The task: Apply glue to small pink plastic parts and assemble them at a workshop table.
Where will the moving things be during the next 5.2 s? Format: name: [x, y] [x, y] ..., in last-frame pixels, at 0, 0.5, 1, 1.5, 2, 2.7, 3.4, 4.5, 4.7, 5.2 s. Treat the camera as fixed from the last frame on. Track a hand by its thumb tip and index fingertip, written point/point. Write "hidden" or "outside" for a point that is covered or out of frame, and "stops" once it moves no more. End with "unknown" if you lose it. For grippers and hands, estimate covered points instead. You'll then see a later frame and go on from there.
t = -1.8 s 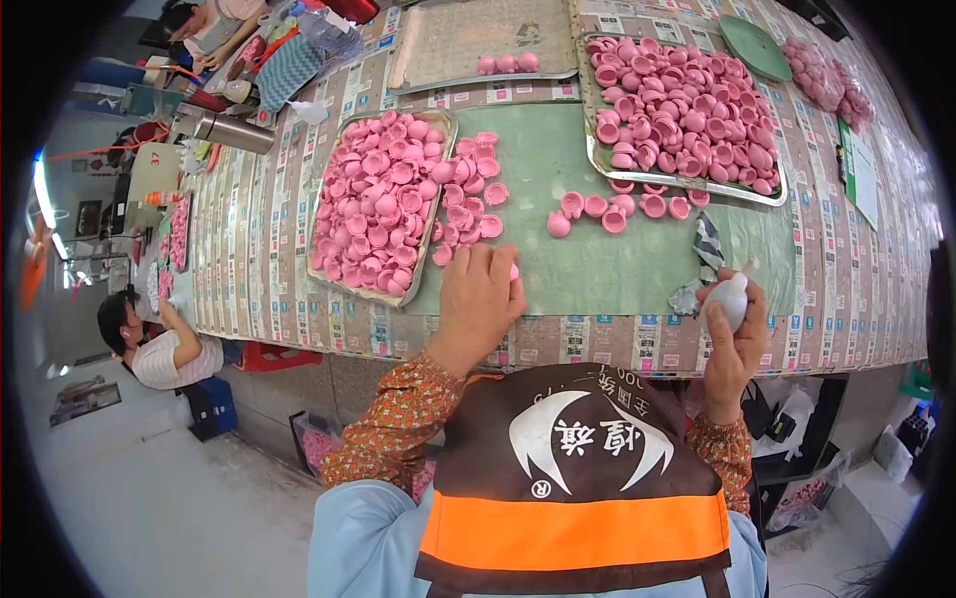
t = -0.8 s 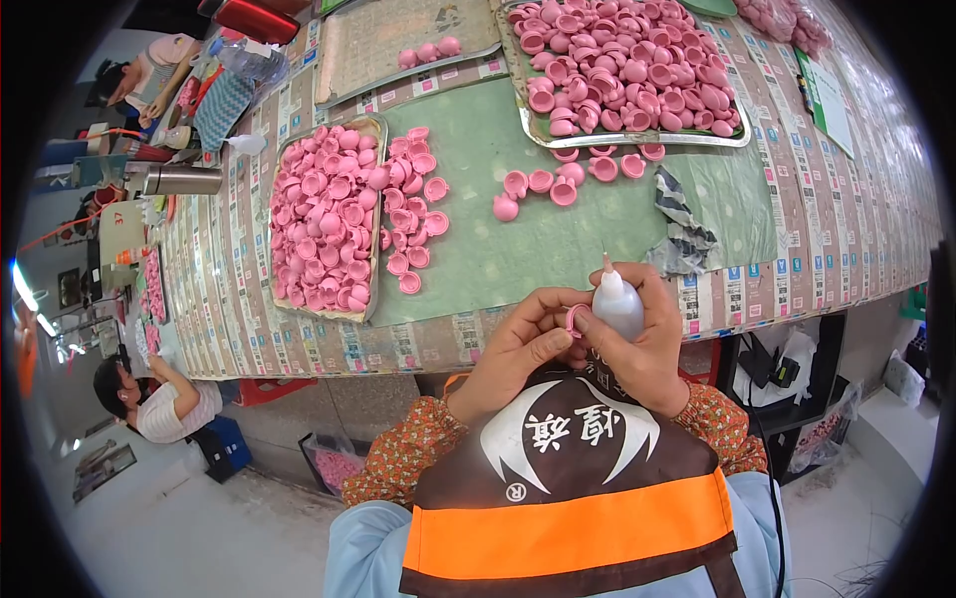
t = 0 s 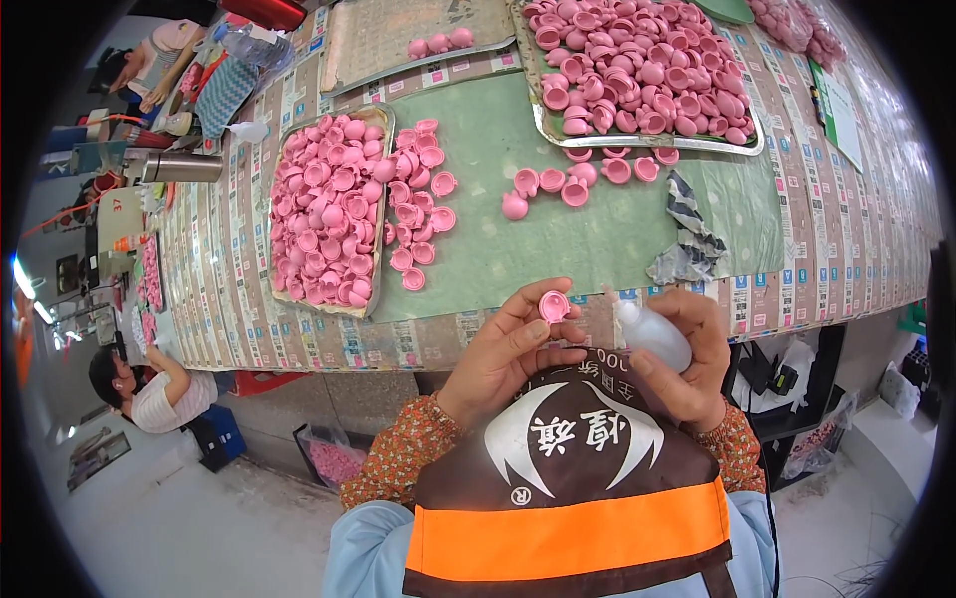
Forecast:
white plastic glue bottle: [654, 338] [636, 373] [630, 373] [627, 370] [649, 349] [652, 348] [649, 351] [634, 362] [628, 364] [620, 369]
pink plastic half shell: [554, 306] [559, 313] [565, 318] [562, 320] [553, 325] [535, 330] [517, 315] [535, 316] [538, 315] [546, 324]
left hand: [547, 325]/[564, 285] [549, 330]/[565, 287] [555, 332]/[571, 293] [555, 334]/[570, 299] [544, 332]/[562, 308] [522, 337]/[545, 313] [506, 332]/[521, 288] [518, 323]/[543, 292] [523, 323]/[547, 293] [531, 328]/[555, 302]
right hand: [645, 354]/[661, 298] [617, 387]/[630, 353] [614, 386]/[624, 357] [607, 383]/[612, 348] [626, 381]/[643, 325] [629, 370]/[648, 323] [626, 374]/[648, 326] [614, 388]/[626, 337] [607, 389]/[620, 341] [599, 386]/[611, 346]

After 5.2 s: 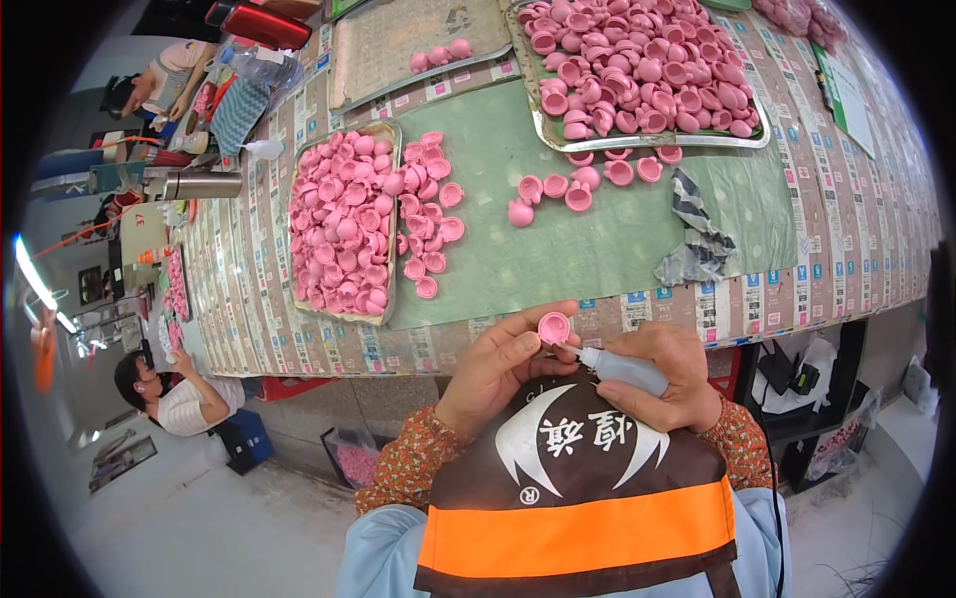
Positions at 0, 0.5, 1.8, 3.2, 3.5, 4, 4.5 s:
white plastic glue bottle: [626, 372] [631, 372] [633, 375] [637, 372] [680, 318] [799, 219] [789, 215]
left hand: [537, 333]/[564, 306] [540, 333]/[565, 309] [542, 332]/[570, 315] [536, 328]/[574, 324] [530, 326]/[571, 323] [532, 336]/[566, 313] [538, 340]/[563, 300]
right hand: [605, 389]/[616, 350] [608, 393]/[622, 353] [615, 394]/[624, 357] [617, 394]/[627, 352] [665, 338]/[678, 286] [787, 210]/[799, 199] [811, 244]/[837, 235]

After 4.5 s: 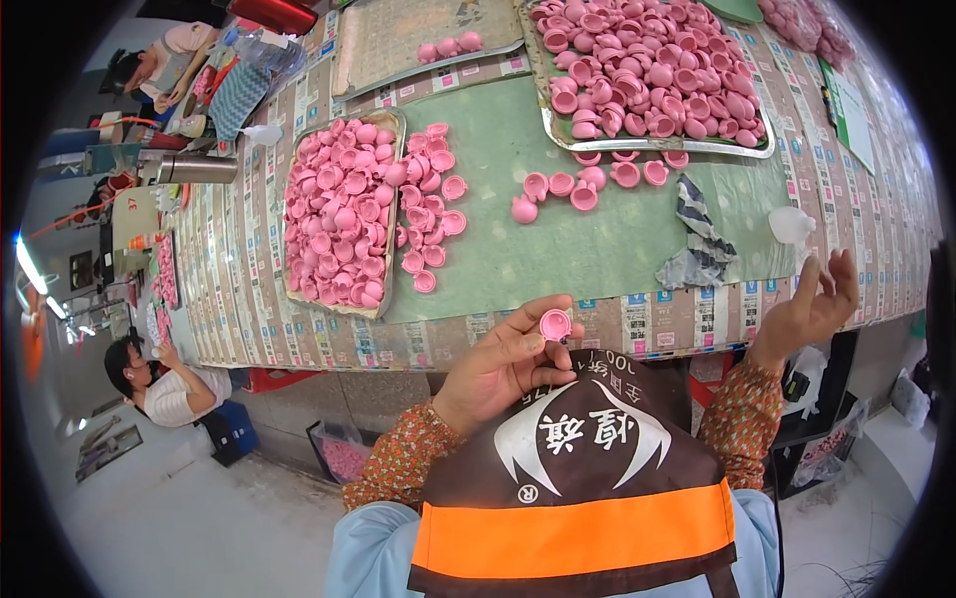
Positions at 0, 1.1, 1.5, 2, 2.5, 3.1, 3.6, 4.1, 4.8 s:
pink plastic half shell: [556, 324] [542, 313] [547, 320] [550, 327] [560, 321] [581, 322] [585, 326] stops
pink plastic half shell: [584, 197] [610, 251] [626, 242] [625, 240] [632, 244] [593, 322] [593, 325] stops
left hand: [538, 339]/[563, 299] [520, 323]/[550, 285] [527, 332]/[556, 293] [535, 345]/[556, 299] [546, 339]/[562, 295] [573, 336]/[578, 301] [574, 341]/[580, 310] unknown
right hand: [810, 256]/[836, 248] [622, 243]/[631, 242] [639, 237]/[646, 225] [633, 258]/[637, 230] [638, 258]/[641, 234] [600, 343]/[599, 308] [594, 348]/[600, 311] [599, 349]/[604, 312] [597, 353]/[600, 323]

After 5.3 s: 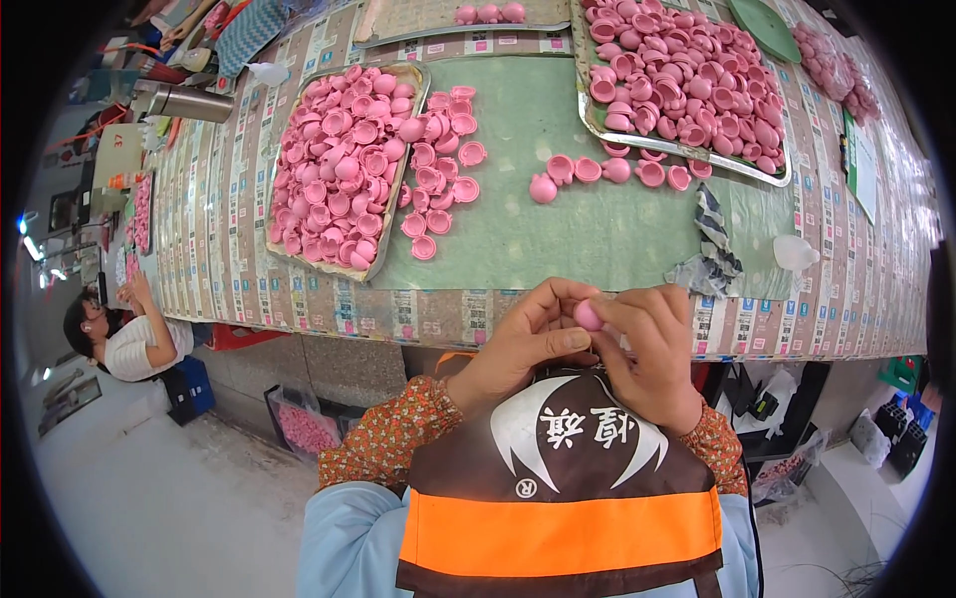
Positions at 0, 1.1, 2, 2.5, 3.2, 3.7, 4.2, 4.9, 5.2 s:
pink plastic half shell: [586, 314] [575, 329] [573, 344] [574, 343] [576, 341] [575, 327] [574, 338] [574, 340] [573, 330]
pink plastic half shell: [593, 315] [582, 332] [579, 347] [579, 346] [581, 343] [581, 329] [580, 340] [580, 342] [579, 332]
left hand: [582, 330]/[590, 301] [572, 343]/[570, 316] [571, 355]/[553, 328] [572, 353]/[551, 328] [573, 351]/[553, 328] [569, 336]/[566, 310] [566, 342]/[565, 325] [567, 343]/[566, 326] [566, 337]/[566, 317]
right hand: [601, 333]/[603, 304] [581, 344]/[591, 319] [579, 360]/[586, 335] unknown

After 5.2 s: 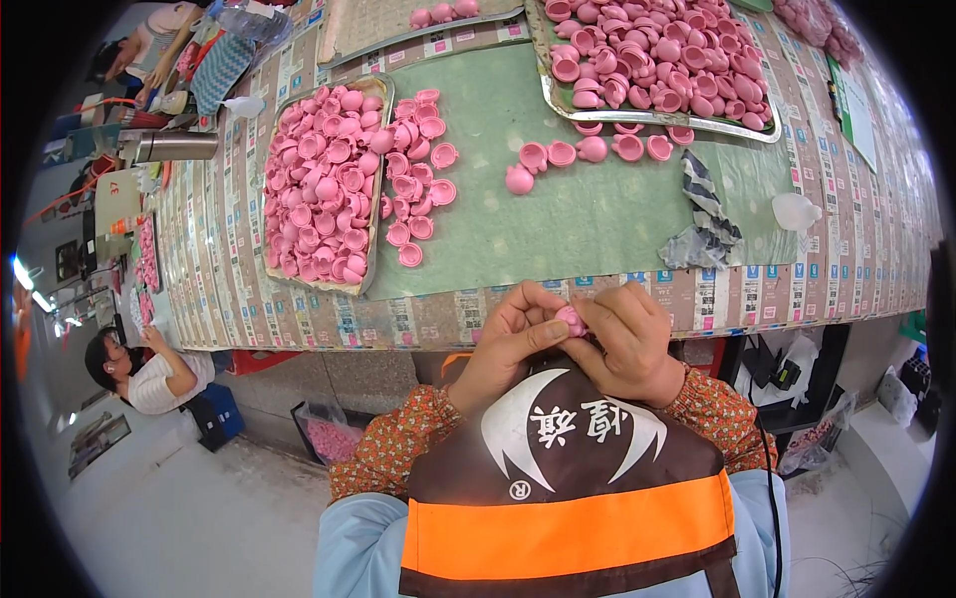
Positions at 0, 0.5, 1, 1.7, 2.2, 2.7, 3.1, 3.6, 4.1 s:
pink plastic half shell: [568, 320] [569, 315] [570, 320] [571, 319] [571, 318] [567, 294] [565, 283] [450, 36] [425, 13]
pink plastic half shell: [574, 321] [575, 316] [576, 322] [576, 320] [577, 320] [573, 296] [570, 285] [457, 36] [427, 14]
left hand: [561, 327]/[560, 307] [553, 312]/[558, 293] [558, 315]/[562, 299] [559, 326]/[559, 306] [560, 324]/[562, 307] [547, 285]/[564, 280] [546, 274]/[568, 268] [466, 51]/[455, 30] [429, 16]/[427, 4]
right hand: [571, 338]/[577, 306] [564, 332]/[574, 294] [567, 334]/[582, 306] [574, 338]/[583, 310] [574, 342]/[580, 304] [567, 315]/[584, 283] [573, 310]/[587, 282] [780, 270]/[776, 257] [803, 265]/[808, 250]

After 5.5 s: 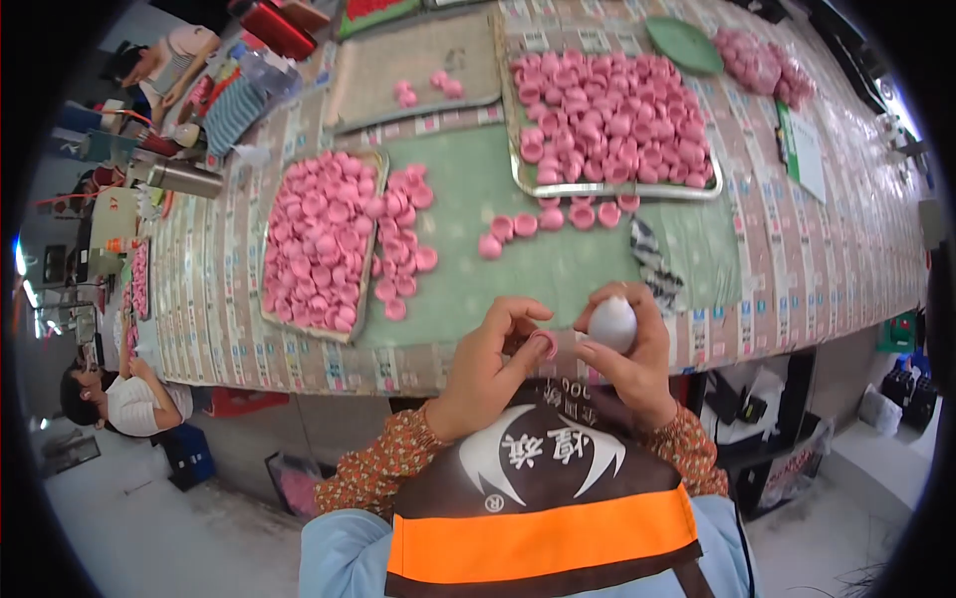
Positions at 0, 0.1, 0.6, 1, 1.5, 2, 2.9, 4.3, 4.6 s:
white plastic glue bottle: [612, 324] [593, 324] [582, 341] [606, 349] [596, 392] [590, 392] [608, 367] [640, 358] [623, 374]
pink plastic half shell: [544, 344] [553, 340] [547, 362] [525, 346] [525, 345] [531, 349] [515, 346] [541, 323] [543, 330]
left hand: [539, 345]/[547, 324] [546, 346]/[543, 329] [530, 358]/[546, 342] [515, 352]/[535, 325] [514, 355]/[532, 320] [521, 358]/[537, 324] [509, 356]/[520, 323] [523, 328]/[553, 297] [522, 330]/[557, 313]
right hand: [580, 345]/[600, 302] [559, 348]/[578, 306] [554, 355]/[570, 320] [594, 365]/[606, 320] [578, 410]/[590, 371] [569, 408]/[580, 370] [589, 401]/[605, 344] [624, 378]/[649, 325] [607, 397]/[625, 345]

